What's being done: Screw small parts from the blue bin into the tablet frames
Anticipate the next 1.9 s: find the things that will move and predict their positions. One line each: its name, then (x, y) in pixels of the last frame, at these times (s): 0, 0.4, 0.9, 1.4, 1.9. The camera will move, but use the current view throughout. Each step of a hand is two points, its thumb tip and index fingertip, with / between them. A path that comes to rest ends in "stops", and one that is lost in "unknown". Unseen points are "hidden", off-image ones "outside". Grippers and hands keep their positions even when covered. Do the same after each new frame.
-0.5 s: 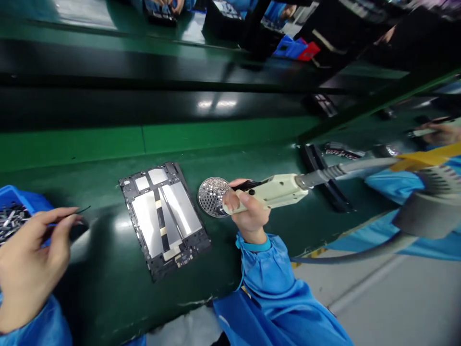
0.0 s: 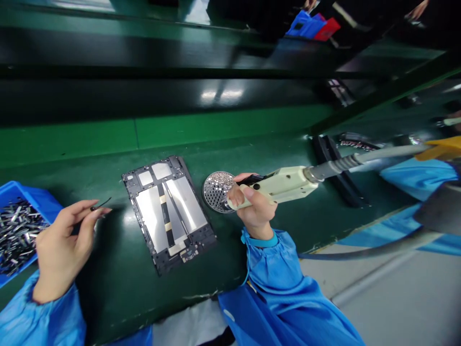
cream electric screwdriver: (277, 185) (292, 191) (223, 146) (135, 119) (125, 120)
small thin black part: (101, 205) (120, 195) (125, 176) (135, 176) (134, 175)
left hand: (96, 212)/(96, 195) (115, 201)/(112, 196) (120, 174)/(121, 176) (132, 182)/(135, 182) (130, 178)/(133, 175)
right hand: (242, 185)/(237, 181) (250, 190)/(243, 180) (156, 168)/(158, 160) (84, 140)/(93, 139) (82, 139)/(91, 140)

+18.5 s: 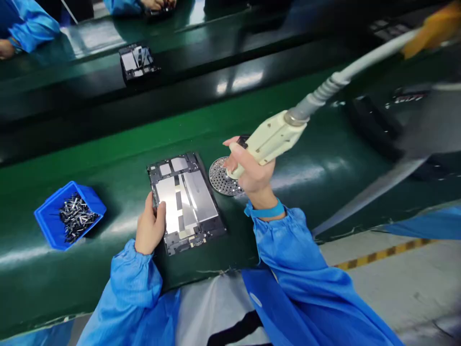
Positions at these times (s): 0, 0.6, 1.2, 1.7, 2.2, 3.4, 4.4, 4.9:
cream electric screwdriver: (270, 140) (243, 140) (242, 142) (245, 250) (222, 251) (301, 177) (250, 140) (274, 128)
small thin black part: hidden hidden hidden hidden (109, 211) (192, 209) (154, 164) (161, 171)
left hand: (164, 202)/(154, 191) (88, 211)/(84, 213) (89, 208)/(86, 209) (91, 206)/(92, 208) (117, 202)/(117, 209) (194, 214)/(189, 212) (152, 167)/(152, 166) (158, 170)/(160, 172)
right hand: (230, 142)/(230, 152) (210, 143)/(212, 149) (210, 145)/(213, 152) (213, 246)/(202, 228) (201, 248)/(190, 233) (243, 167)/(239, 166) (219, 139)/(223, 150) (229, 129)/(224, 134)

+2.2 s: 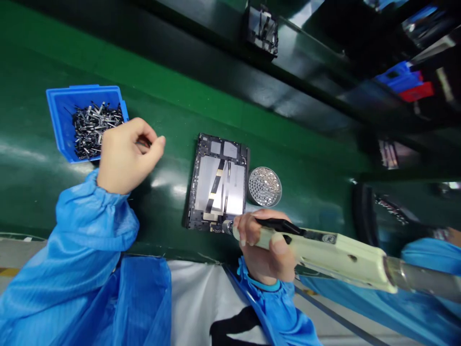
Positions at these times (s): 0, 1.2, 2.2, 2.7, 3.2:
cream electric screwdriver: (331, 256) (414, 225) (334, 164) (433, 169) (284, 79)
small thin black part: (146, 144) (219, 192) (205, 126) (200, 137) (201, 139)
left hand: (162, 139)/(155, 147) (221, 197)/(214, 193) (204, 127)/(200, 126) (198, 134)/(198, 138) (197, 136)/(199, 138)
right hand: (276, 239)/(257, 218) (362, 186)/(325, 181) (309, 144)/(292, 156) (378, 141)/(338, 143) (240, 71)/(231, 94)

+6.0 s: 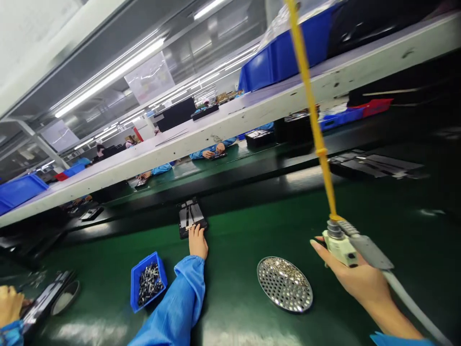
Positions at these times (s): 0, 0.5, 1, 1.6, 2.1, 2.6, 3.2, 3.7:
cream electric screwdriver: hidden hidden (360, 254) (372, 255) (358, 250) (348, 246) (357, 255) (353, 254)
black tablet frame with silver battery: (192, 217) (159, 222) stops
left hand: (201, 237)/(205, 228) (221, 256)/(223, 257) (223, 263)/(224, 269) (225, 262)/(220, 268) (220, 258)/(216, 265) (221, 256)/(215, 264) (222, 261)/(217, 267) (222, 260)/(215, 265)

